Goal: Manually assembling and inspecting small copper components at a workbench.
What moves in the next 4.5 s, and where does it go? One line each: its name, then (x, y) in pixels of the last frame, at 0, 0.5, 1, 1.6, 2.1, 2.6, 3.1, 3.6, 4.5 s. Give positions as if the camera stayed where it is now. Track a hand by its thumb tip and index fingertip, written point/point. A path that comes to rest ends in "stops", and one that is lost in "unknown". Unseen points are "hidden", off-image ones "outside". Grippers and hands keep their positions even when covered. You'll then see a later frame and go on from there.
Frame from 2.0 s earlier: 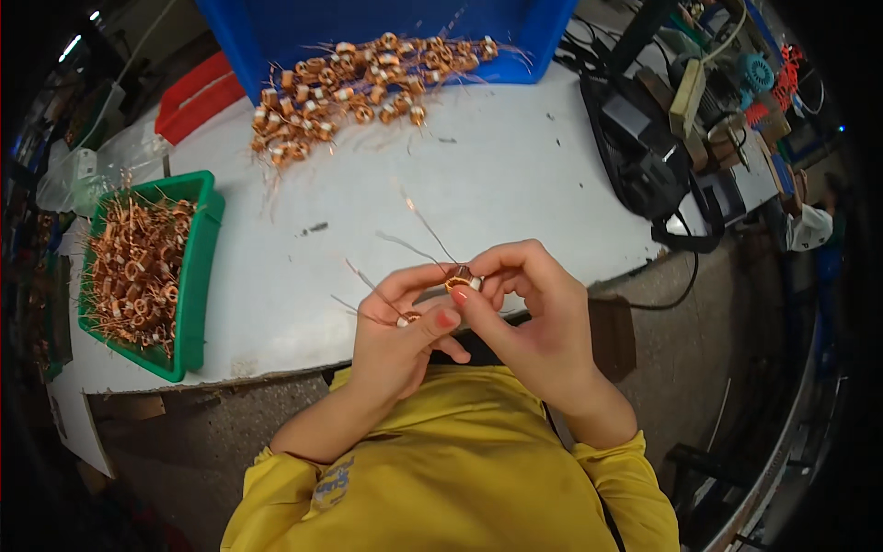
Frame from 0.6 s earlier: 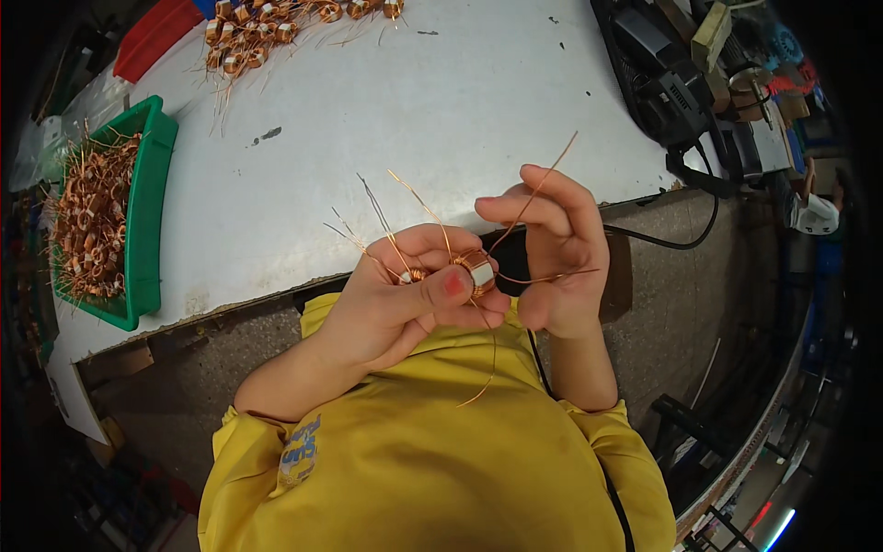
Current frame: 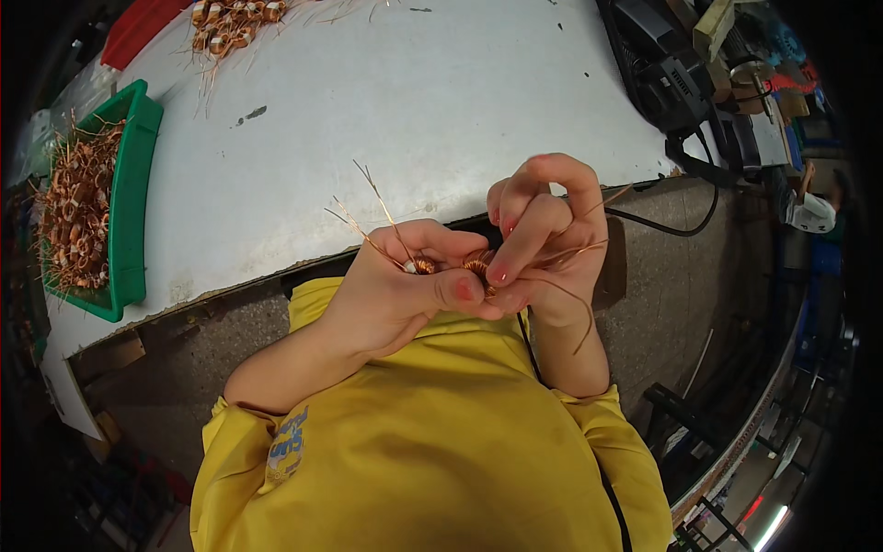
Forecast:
copper wire coil: (419, 266) (414, 293) (358, 325) (379, 324) hidden hidden hidden hidden (408, 264)
copper wire coil: (479, 269) (471, 300) (414, 342) hidden hidden hidden hidden hidden hidden
copper wire coil: hidden hidden hidden hidden hidden (464, 61) (417, 195) (427, 241) (452, 266)
left hand: (471, 295)/(471, 251) (474, 323)/(477, 293) (396, 359)/(383, 321) (446, 369)/(446, 379) (453, 285)/(474, 299) (396, 176)/(418, 245) (396, 207)/(408, 178) (393, 240)/(417, 201) (435, 280)/(451, 238)
right hand: (490, 352)/(522, 165) (463, 278)/(440, 249) (727, 229)/(723, 234) (432, 13)/(437, 19) outside (480, 68)/(482, 33) (441, 232)/(443, 187) (431, 284)/(442, 153) (445, 325)/(476, 158)

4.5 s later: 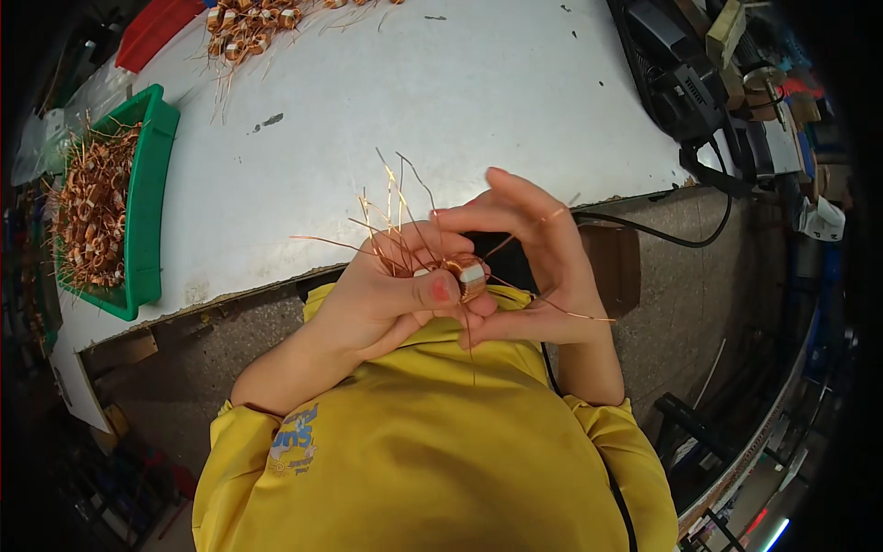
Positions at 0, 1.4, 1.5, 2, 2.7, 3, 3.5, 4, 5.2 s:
copper wire coil: (422, 273) (369, 351) (353, 346) hidden hidden hidden hidden hidden (390, 248)
copper wire coil: (466, 276) (411, 361) (384, 357) (427, 312) (327, 150) (308, 195) (373, 217) (397, 237) (393, 308)
copper wire coil: outside outside outside outside (420, 14) (432, 32) (455, 68) (430, 185) (436, 272)
left hand: (449, 289)/(465, 248) (411, 389)/(400, 348) (396, 385)/(386, 343) (481, 332)/(482, 330) (320, 91)/(335, 115) (311, 115)/(313, 152) (386, 154)/(386, 193) (417, 171)/(423, 142) (420, 275)/(434, 238)
right hand: (458, 333)/(491, 169) (679, 284)/(665, 294) (711, 266)/(692, 278) (604, 223)/(573, 248) outside (418, 2)/outside (464, 88)/(468, 57) (440, 207)/(451, 160) (446, 322)/(482, 154)

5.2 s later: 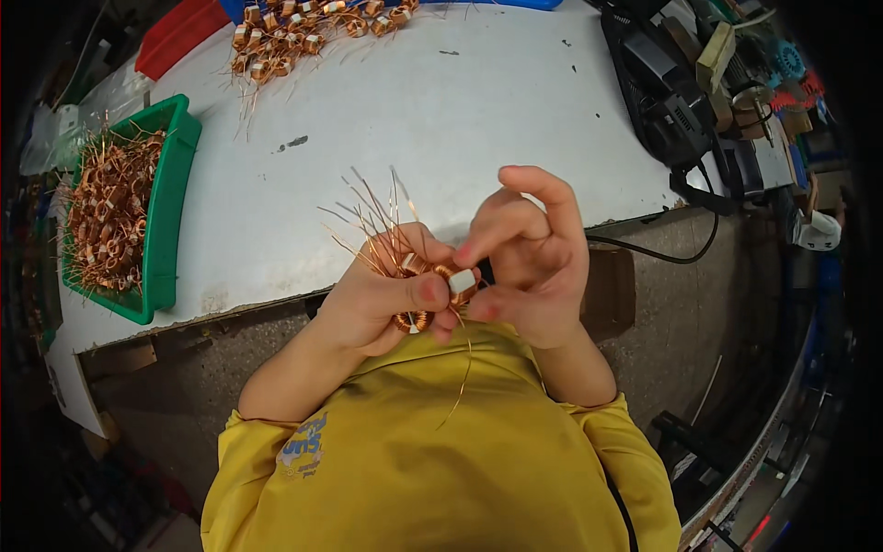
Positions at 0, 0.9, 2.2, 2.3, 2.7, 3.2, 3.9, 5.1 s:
copper wire coil: (411, 265) (431, 281) hidden hidden (353, 198) hidden hidden hidden
copper wire coil: (413, 319) (438, 332) (363, 370) (363, 354) (339, 225) (312, 213) hidden hidden
copper wire coil: (459, 283) (479, 294) (395, 332) (396, 304) (352, 160) hidden hidden hidden
left hand: (438, 289)/(450, 257) (467, 305)/(468, 271) (369, 346)/(369, 306) (370, 308)/(375, 273) (334, 156)/(350, 145) (327, 154)/(328, 148) (195, 93)/(187, 96) (257, 9)/(242, 19)
right hand: (462, 331)/(497, 184) (480, 340)/(512, 198) (717, 281)/(699, 292) (699, 272)/(680, 286) (664, 247)/(642, 266) (628, 239)/(609, 260) (584, 223)/(567, 246) (566, 254)/(551, 274)

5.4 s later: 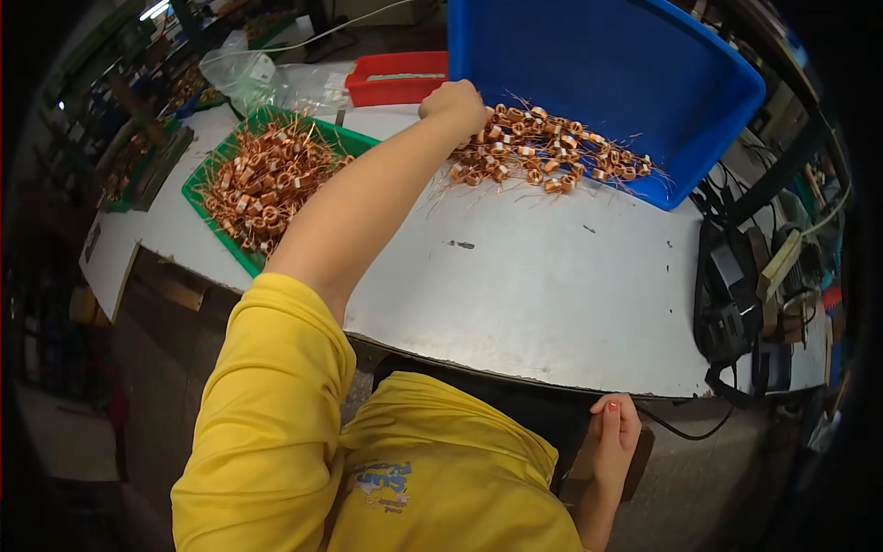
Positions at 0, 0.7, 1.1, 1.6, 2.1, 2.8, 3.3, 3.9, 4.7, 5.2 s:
copper wire coil: hidden (545, 304) (543, 385) (537, 404) (562, 406) (563, 422) (557, 418) (509, 435) (500, 359) (493, 311)
left hand: (476, 116)/(453, 113) (532, 298)/(546, 284) (531, 383)/(552, 370) (524, 411)/(547, 389) (559, 410)/(567, 392) (549, 434)/(559, 407) (552, 435)/(565, 410) (493, 452)/(505, 416) (509, 389)/(504, 403) (507, 262)/(526, 283)
right hand: (612, 403)/(595, 414) (580, 397)/(580, 393) (525, 415)/(576, 346) (524, 427)/(577, 354) (545, 434)/(601, 367) (554, 453)/(612, 373) (549, 419)/(545, 384) (724, 437)/(717, 437) (552, 175)/(566, 181) (589, 279)/(597, 278)

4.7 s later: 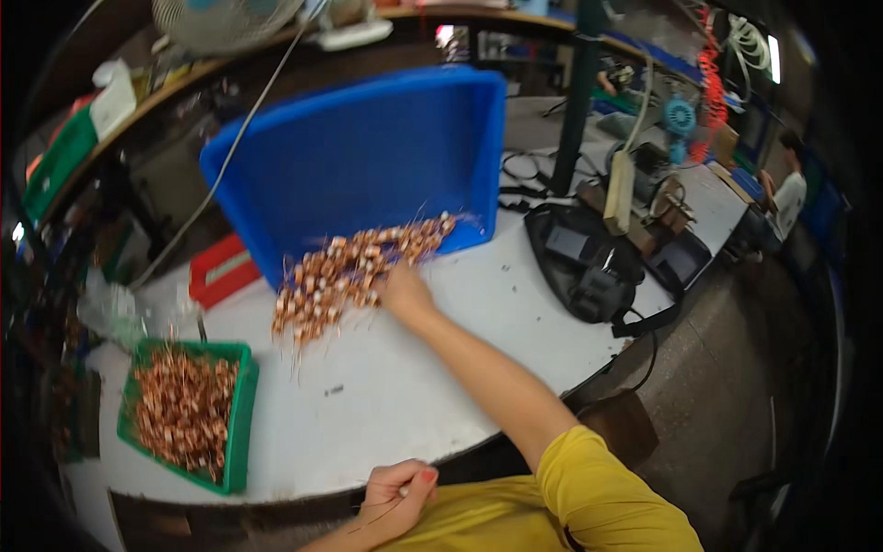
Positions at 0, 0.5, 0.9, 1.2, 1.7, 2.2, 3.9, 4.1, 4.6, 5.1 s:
copper wire coil: (405, 458) (379, 427) (401, 436) (415, 442) (442, 452) (447, 456) (438, 505) (420, 514) hidden hidden
copper wire coil: hidden (438, 354) (453, 423) (446, 423) (467, 452) (483, 451) (469, 516) (439, 525) (466, 519) hidden
copper wire coil: hidden (383, 304) (383, 304) (383, 304) (383, 304) (383, 304) (383, 304) (383, 304) (383, 304) (398, 346)
left hand: (430, 473)/(436, 484) (365, 387)/(390, 393) (439, 421)/(441, 405) (437, 427)/(438, 406) (455, 454)/(465, 435) (475, 455)/(478, 437) (467, 524)/(452, 501) (436, 533)/(433, 506) (480, 511)/(488, 513) (410, 449)/(411, 463)
right hand: (381, 281)/(398, 277) (442, 355)/(451, 348) (463, 430)/(474, 416) (481, 431)/(480, 402) (475, 469)/(479, 395) (486, 470)/(491, 393) (596, 394)/(584, 402) (632, 387)/(613, 409) (400, 323)/(398, 317) (369, 334)/(365, 325)

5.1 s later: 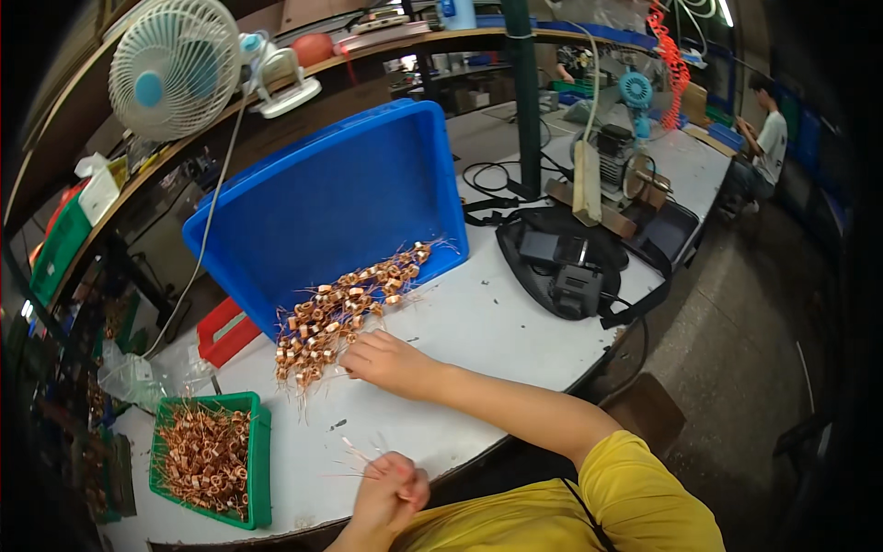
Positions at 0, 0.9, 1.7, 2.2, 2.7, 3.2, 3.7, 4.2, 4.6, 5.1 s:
copper wire coil: hidden hidden hidden hidden (448, 474) (452, 478) (447, 480) (469, 513) (439, 517) (444, 493)
copper wire coil: hidden hidden hidden hidden (456, 470) (460, 475) (458, 475) (481, 513) hidden hidden
copper wire coil: (385, 375) (429, 457) (448, 466) (468, 467) (485, 466) (486, 472) (486, 472) (505, 509) (464, 518) (457, 486)
left hand: (403, 467)/(406, 479) (417, 460)/(417, 448) (426, 469)/(435, 442) (457, 470)/(460, 453) (471, 473)/(472, 457) (477, 479)/(475, 461) (483, 480)/(476, 464) (507, 524)/(500, 509) (461, 532)/(455, 510) (482, 487)/(484, 483)
right hand: (357, 368)/(352, 361) (429, 469)/(438, 448) (459, 491)/(444, 411) (480, 482)/(476, 409) (488, 505)/(467, 417) (482, 503)/(473, 401) (476, 481)/(462, 426) (499, 492)/(499, 501) (660, 357)/(652, 378) (571, 399)/(561, 420)

